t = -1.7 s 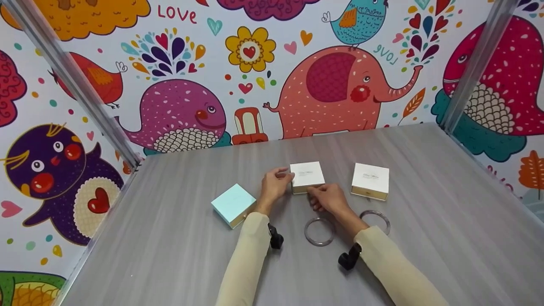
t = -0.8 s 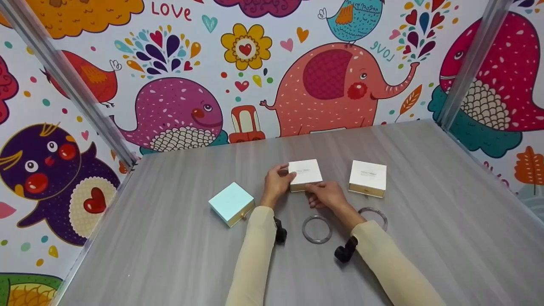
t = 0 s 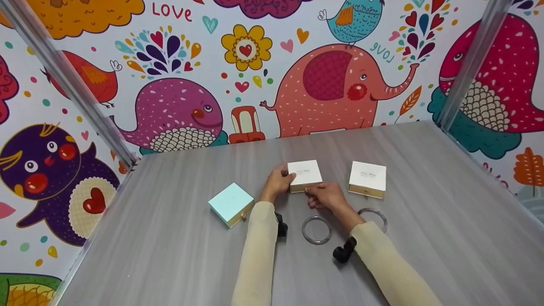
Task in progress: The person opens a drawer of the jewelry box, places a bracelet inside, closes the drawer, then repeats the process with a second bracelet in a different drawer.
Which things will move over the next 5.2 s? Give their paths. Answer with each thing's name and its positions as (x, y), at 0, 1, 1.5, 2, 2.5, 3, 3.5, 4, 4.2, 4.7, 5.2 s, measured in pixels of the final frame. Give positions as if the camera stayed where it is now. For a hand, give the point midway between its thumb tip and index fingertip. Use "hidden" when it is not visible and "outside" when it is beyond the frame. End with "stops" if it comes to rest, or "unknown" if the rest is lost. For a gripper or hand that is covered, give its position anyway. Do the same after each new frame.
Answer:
right hand: (306, 195) (306, 196) (305, 197) (306, 199) (307, 201) (308, 204) (309, 206) (309, 208) (309, 208) (311, 210) (311, 213)

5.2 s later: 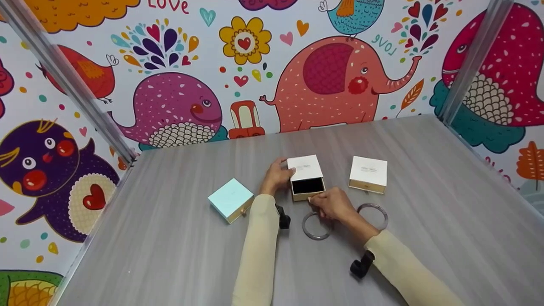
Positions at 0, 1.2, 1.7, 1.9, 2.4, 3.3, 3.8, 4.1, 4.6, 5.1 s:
right hand: (311, 208) (313, 213) (313, 215) (312, 215) (315, 213) (320, 220) stops

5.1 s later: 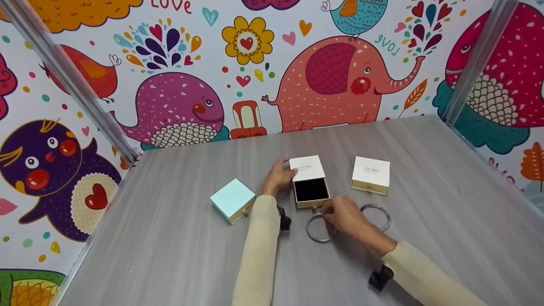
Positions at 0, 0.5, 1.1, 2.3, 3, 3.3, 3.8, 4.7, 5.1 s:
translucent purple bangle bracelet: (321, 228) (320, 223) (318, 210) (314, 195) (312, 192) stops
right hand: (324, 219) (322, 215) (323, 203) (323, 189) (321, 186) (324, 184) (322, 181) (321, 179) (318, 184)

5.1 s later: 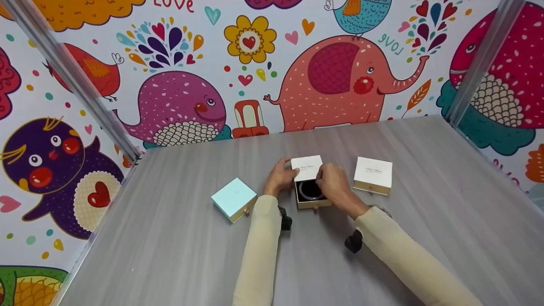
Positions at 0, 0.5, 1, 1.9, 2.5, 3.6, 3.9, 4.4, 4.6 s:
right hand: (319, 184) (312, 183) (310, 194) (315, 214) (309, 214) stops

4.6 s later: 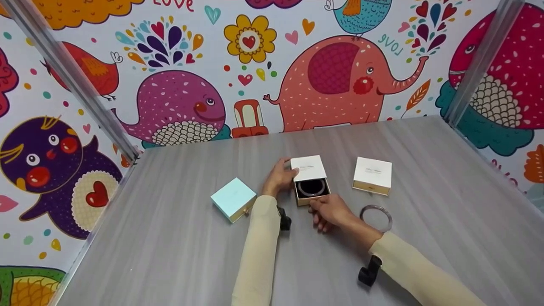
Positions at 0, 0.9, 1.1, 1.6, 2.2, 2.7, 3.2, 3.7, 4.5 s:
right hand: (310, 212) (309, 211) (309, 211) (308, 209) (307, 208) (307, 206) (307, 204) (306, 203) (306, 200)

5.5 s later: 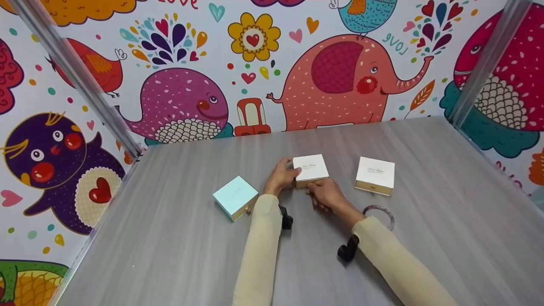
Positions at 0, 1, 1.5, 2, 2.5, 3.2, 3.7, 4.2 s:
left hand: (298, 168) (296, 167) (296, 170) (293, 174) (297, 183) (336, 196) (353, 204) (366, 204)
right hand: (308, 195) (308, 194) (308, 196) (313, 205) (346, 180) (376, 168) (381, 167) (384, 168)

